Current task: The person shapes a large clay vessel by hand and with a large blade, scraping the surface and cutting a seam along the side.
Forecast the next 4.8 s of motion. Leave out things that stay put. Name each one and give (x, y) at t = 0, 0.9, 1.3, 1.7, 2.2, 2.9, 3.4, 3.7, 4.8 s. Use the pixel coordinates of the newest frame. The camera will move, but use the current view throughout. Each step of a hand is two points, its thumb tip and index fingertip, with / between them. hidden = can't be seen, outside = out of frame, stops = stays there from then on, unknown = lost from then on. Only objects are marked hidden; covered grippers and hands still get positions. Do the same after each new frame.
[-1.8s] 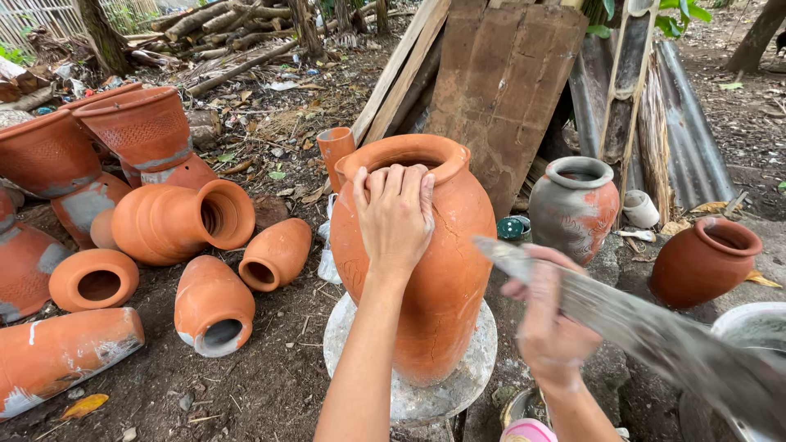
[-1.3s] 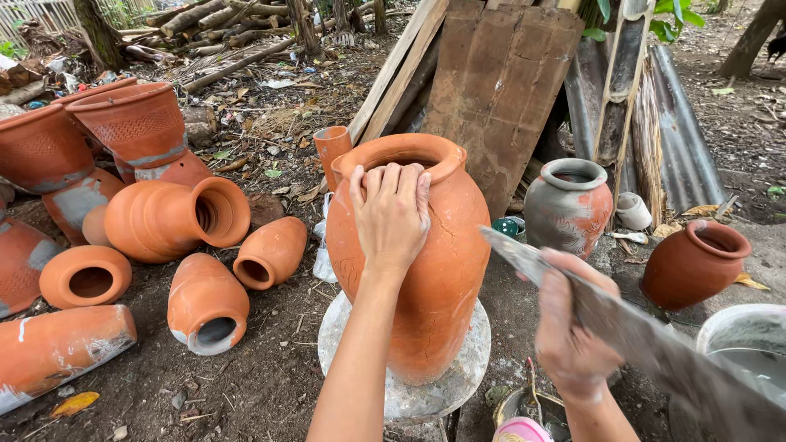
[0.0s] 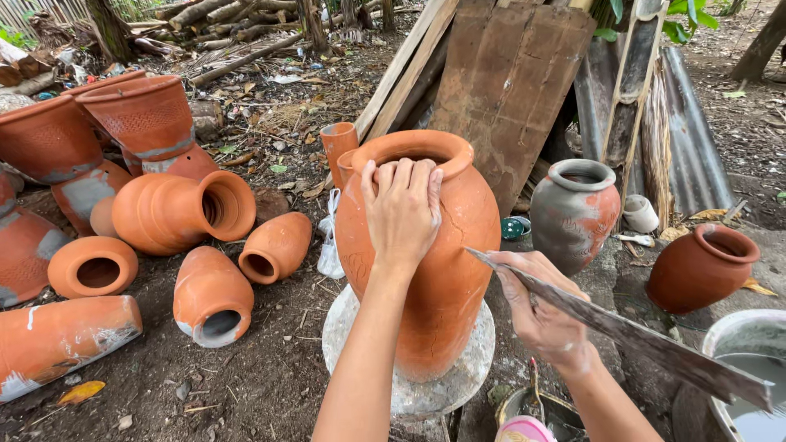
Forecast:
large metal blade: (614, 325) (624, 328) (611, 316) (628, 323) (625, 313) (607, 343) (603, 343) (607, 348) (602, 337)
right hand: (504, 268)/(500, 254) (521, 270)/(516, 255) (515, 269)/(508, 253) (515, 265)/(507, 249) (512, 269)/(506, 254) (524, 276)/(519, 260) (516, 277)/(511, 263) (512, 280)/(509, 267) (520, 283)/(517, 272)

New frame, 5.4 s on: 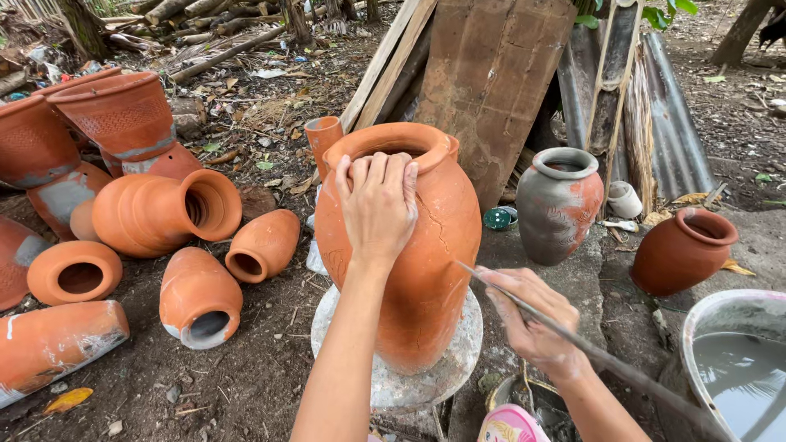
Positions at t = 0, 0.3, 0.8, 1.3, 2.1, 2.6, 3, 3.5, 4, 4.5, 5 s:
large metal blade: (589, 350) (587, 349) (584, 343) (580, 346) (597, 352) (583, 347) (598, 350) (595, 349) (569, 355) stops
right hand: (494, 291)/(491, 273) (496, 287)/(492, 270) (491, 282)/(487, 266) (510, 282)/(512, 270) (517, 287)/(521, 271) (512, 289)/(517, 273) (490, 285)/(491, 268) (500, 293)/(503, 273) (512, 297)/(512, 277) (501, 301)/(498, 283) (502, 299)/(501, 278)

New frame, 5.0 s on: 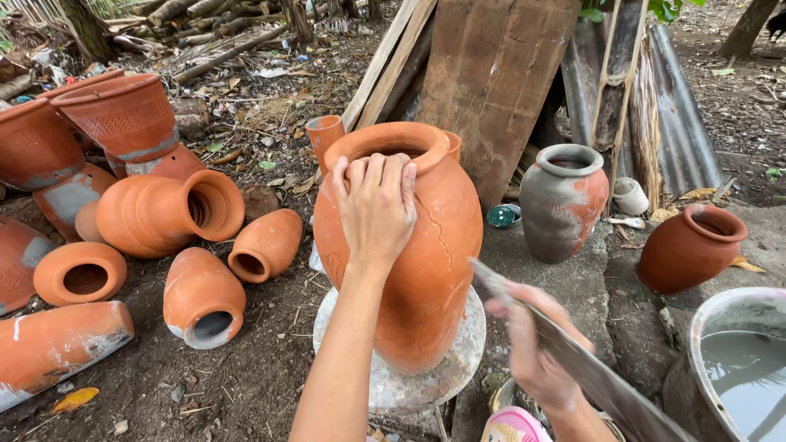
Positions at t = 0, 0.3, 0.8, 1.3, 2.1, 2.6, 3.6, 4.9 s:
large metal blade: (580, 365) (575, 369) (577, 372) (577, 374) (567, 379) (559, 382) stops
right hand: (506, 307)/(504, 285) (505, 310)/(501, 288) (502, 311)/(497, 292) (498, 311)/(494, 291) (496, 316)/(491, 298) (490, 316)/(485, 300) (478, 316)/(475, 302) (498, 325)/(494, 310)

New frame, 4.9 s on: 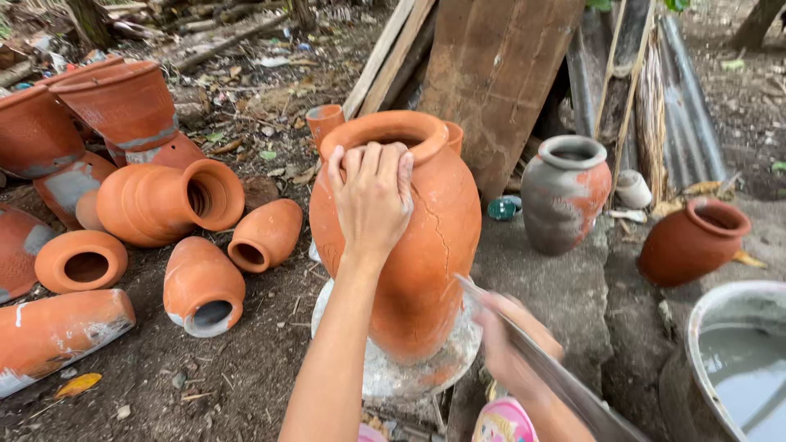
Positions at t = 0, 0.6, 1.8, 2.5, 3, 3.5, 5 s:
large metal blade: (550, 371) (559, 376) (561, 380) (602, 307) (575, 290) (551, 247) outside
tall cracked terracotta vase: (398, 237) (399, 225) (397, 225) (399, 243) (401, 248) (400, 252) (422, 347)
left hand: (407, 157)/(401, 153) (425, 183)/(400, 143) (430, 195)/(399, 150) (399, 160)/(401, 158) (403, 159)/(406, 159) (404, 160)/(405, 163) outside
right hand: (495, 317)/(492, 301) (478, 298)/(475, 285) (482, 307)/(477, 293) (489, 231)/(480, 217) (486, 200)/(479, 185) (440, 199)/(433, 190) outside

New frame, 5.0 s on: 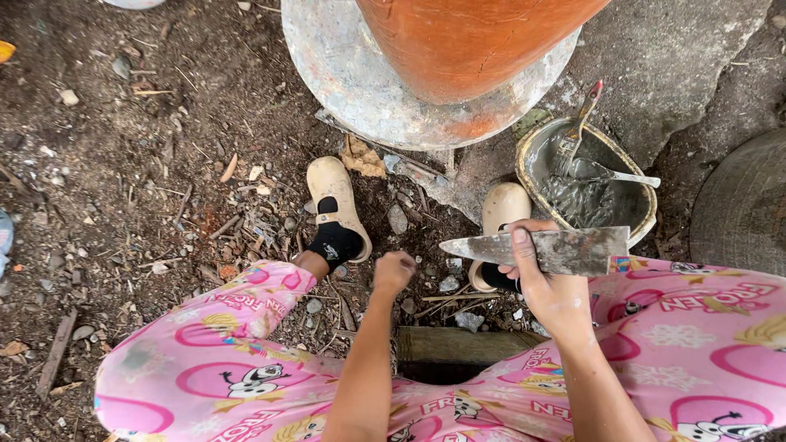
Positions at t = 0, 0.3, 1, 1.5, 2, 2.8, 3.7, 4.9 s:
large metal blade: (540, 250) (549, 242) (541, 240) (538, 240) (526, 240) (531, 245) (702, 146) hidden
tall cracked terracotta vase: (473, 37) (473, 37) (473, 37) (473, 37) (473, 37) (473, 37) (473, 37) outside
left hand: (408, 268)/(412, 264) (418, 261)/(421, 259) (427, 252)/(429, 248) (429, 250)/(425, 242) (366, 279)/(369, 275) (373, 271)/(370, 269) outside unknown
right hand: (519, 236)/(515, 233) (530, 230)/(524, 224) (520, 232)/(518, 222) (518, 229)/(514, 220) (504, 230)/(501, 220) (508, 236)/(505, 224) (677, 174)/(701, 131) unknown

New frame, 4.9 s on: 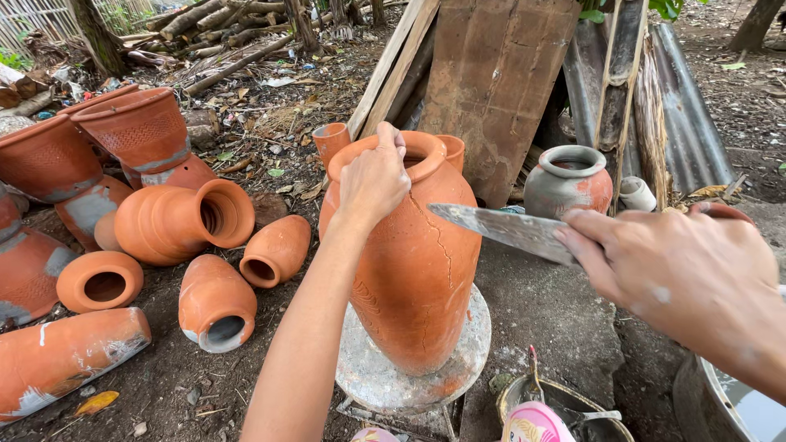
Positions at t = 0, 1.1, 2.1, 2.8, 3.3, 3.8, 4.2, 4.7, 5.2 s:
large metal blade: (540, 235) (442, 205) (426, 206) (415, 201) (486, 221) (430, 213) (422, 211) (416, 203) (561, 157)
right hand: (574, 242)/(581, 226) (498, 240)/(508, 243) (488, 233)/(500, 231) (488, 212)/(512, 226) (523, 256)/(547, 235) (489, 232)/(508, 241) (483, 246)/(502, 255) (468, 230)/(478, 230) (457, 206)/(472, 210)

